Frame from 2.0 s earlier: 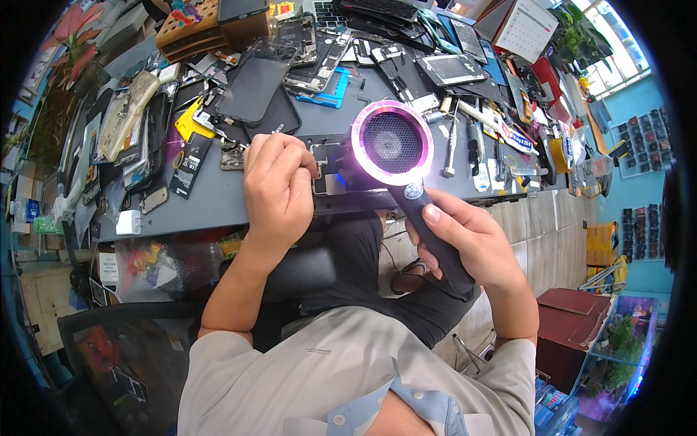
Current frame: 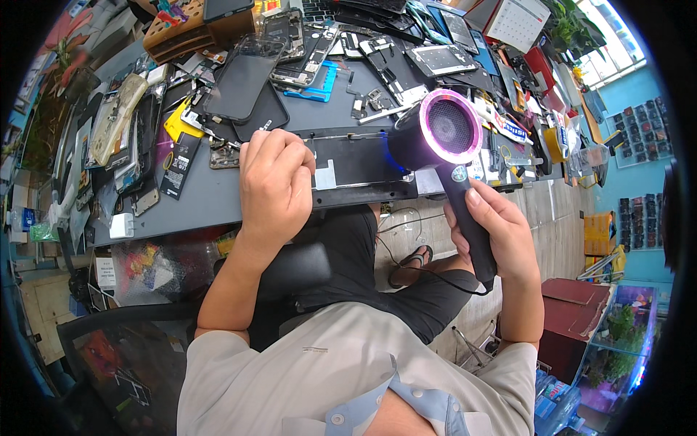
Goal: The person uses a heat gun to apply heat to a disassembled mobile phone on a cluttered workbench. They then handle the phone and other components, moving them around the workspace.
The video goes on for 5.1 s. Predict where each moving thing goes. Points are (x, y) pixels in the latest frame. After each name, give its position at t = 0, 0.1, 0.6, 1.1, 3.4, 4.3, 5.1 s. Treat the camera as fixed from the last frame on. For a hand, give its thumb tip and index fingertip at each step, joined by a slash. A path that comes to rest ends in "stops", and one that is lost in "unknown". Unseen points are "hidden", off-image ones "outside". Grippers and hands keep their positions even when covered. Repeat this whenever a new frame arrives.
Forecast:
black hair dryer with magenta ring: (444, 158) (443, 158) (438, 163) (440, 175) (446, 163) (427, 163) (388, 164)
right hand: (470, 191)/(443, 182) (469, 190)/(442, 182) (466, 197)/(439, 185) (466, 211)/(439, 197) (472, 197)/(444, 187) (453, 198)/(425, 185) (417, 204)/(392, 189)

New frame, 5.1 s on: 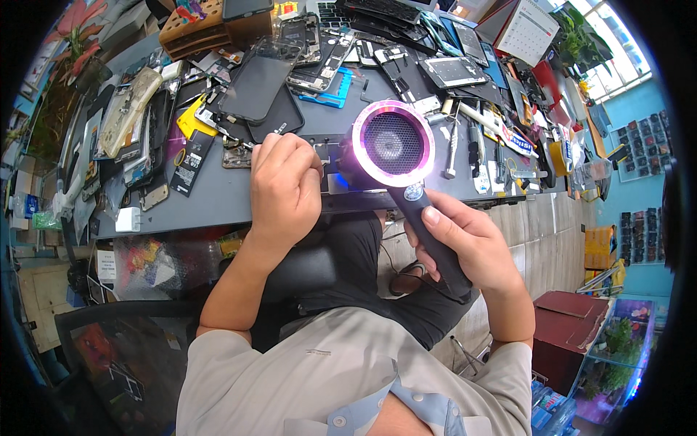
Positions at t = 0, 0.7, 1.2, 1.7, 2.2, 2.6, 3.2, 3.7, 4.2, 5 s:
black hair dryer with magenta ring: (400, 172) (428, 187) (441, 181) (439, 174) (438, 182) (439, 182) (444, 175) (441, 174) (441, 179) (412, 180)
right hand: (427, 211)/(402, 197) (452, 223)/(426, 209) (463, 218)/(439, 201) (462, 211)/(437, 199) (462, 217)/(435, 209) (461, 218)/(436, 206) (466, 210)/(443, 197) (465, 209)/(439, 194) (464, 214)/(437, 201) (437, 216)/(412, 207)

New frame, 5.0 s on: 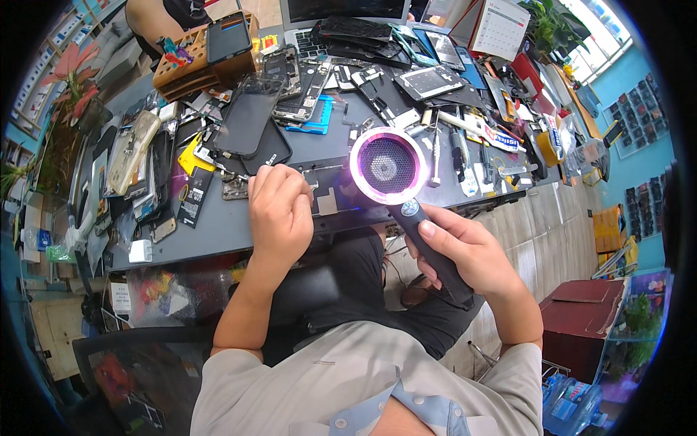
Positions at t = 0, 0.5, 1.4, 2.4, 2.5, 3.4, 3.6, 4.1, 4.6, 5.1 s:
black hair dryer with magenta ring: (395, 193) (376, 194) (420, 193) (423, 188) (422, 188) (423, 189) (423, 189) (422, 189) (414, 189) (408, 192)
right hand: (422, 224)/(399, 218) (404, 222)/(379, 221) (443, 225)/(422, 214) (449, 217)/(425, 206) (448, 219)/(425, 208) (449, 220)/(425, 208) (448, 219)/(425, 208) (448, 220)/(424, 208) (440, 221)/(416, 219) (433, 222)/(407, 217)

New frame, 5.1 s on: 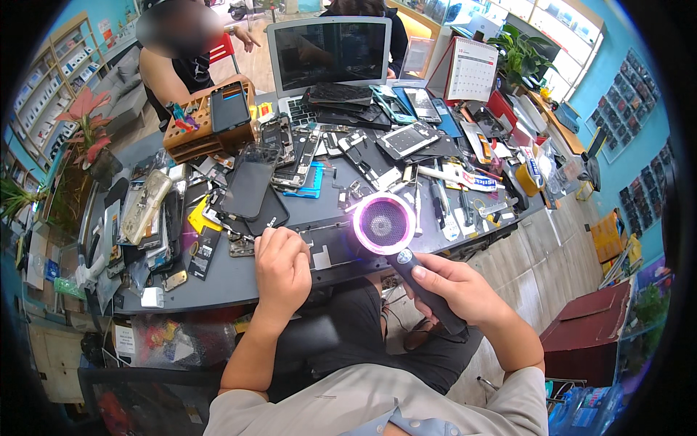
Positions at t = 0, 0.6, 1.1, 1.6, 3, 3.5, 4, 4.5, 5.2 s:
black hair dryer with magenta ring: (391, 243) (393, 243) (408, 242) (411, 232) (380, 243) (366, 244) (371, 246) (388, 247) (403, 241)
right hand: (414, 267)/(393, 266) (416, 269)/(395, 266) (431, 267)/(412, 260) (434, 257)/(415, 250) (405, 266)/(385, 265) (391, 265)/(371, 266) (396, 270)/(375, 267) (411, 274)/(393, 262) (427, 265)/(408, 258)

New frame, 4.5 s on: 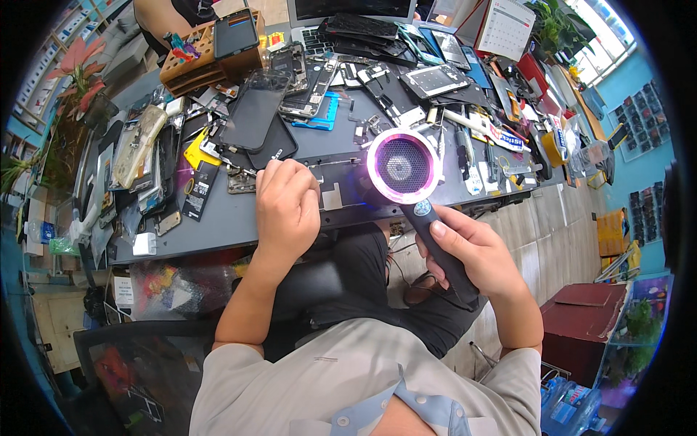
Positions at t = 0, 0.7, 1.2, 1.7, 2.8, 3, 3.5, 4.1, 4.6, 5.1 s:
black hair dryer with magenta ring: (408, 192) (426, 188) (431, 181) (432, 179) (395, 183) (392, 188) (417, 190) (433, 180) (432, 178) (412, 180)
right hand: (433, 226)/(411, 210) (451, 218)/(428, 207) (456, 212)/(433, 204) (457, 210)/(432, 201) (421, 214)/(397, 206) (418, 217)/(394, 209) (441, 222)/(419, 208) (457, 210)/(434, 202) (456, 209)/(434, 200) (438, 213)/(416, 201)

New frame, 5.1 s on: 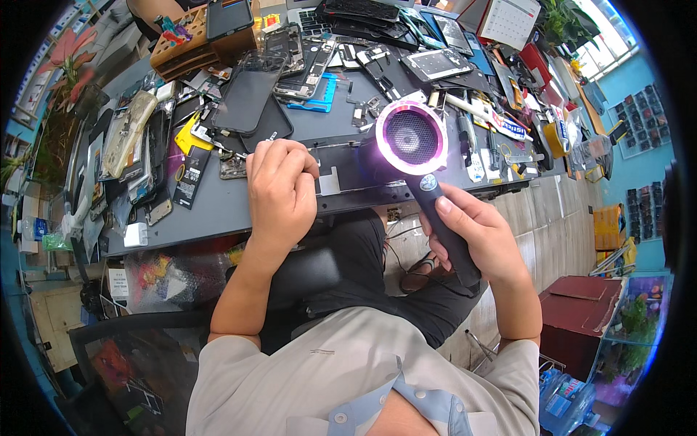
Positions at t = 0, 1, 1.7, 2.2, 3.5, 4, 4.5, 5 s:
black hair dryer with magenta ring: (414, 166) (387, 180) (438, 171) (443, 168) (436, 162) (433, 170) (421, 176) (386, 205)
left hand: (297, 172)/(307, 174) (298, 173)/(302, 177) (308, 175)/(315, 171) (357, 205)/(366, 178) (341, 194)/(352, 172) (346, 192)/(354, 174) (345, 192)/(352, 175) (337, 199)/(338, 174)
right hand: (440, 200)/(417, 187) (416, 210)/(390, 202) (462, 204)/(437, 194) (467, 203)/(441, 190) (461, 196)/(436, 185) (455, 203)/(431, 197) (444, 209)/(421, 195) (413, 251)/(409, 221)

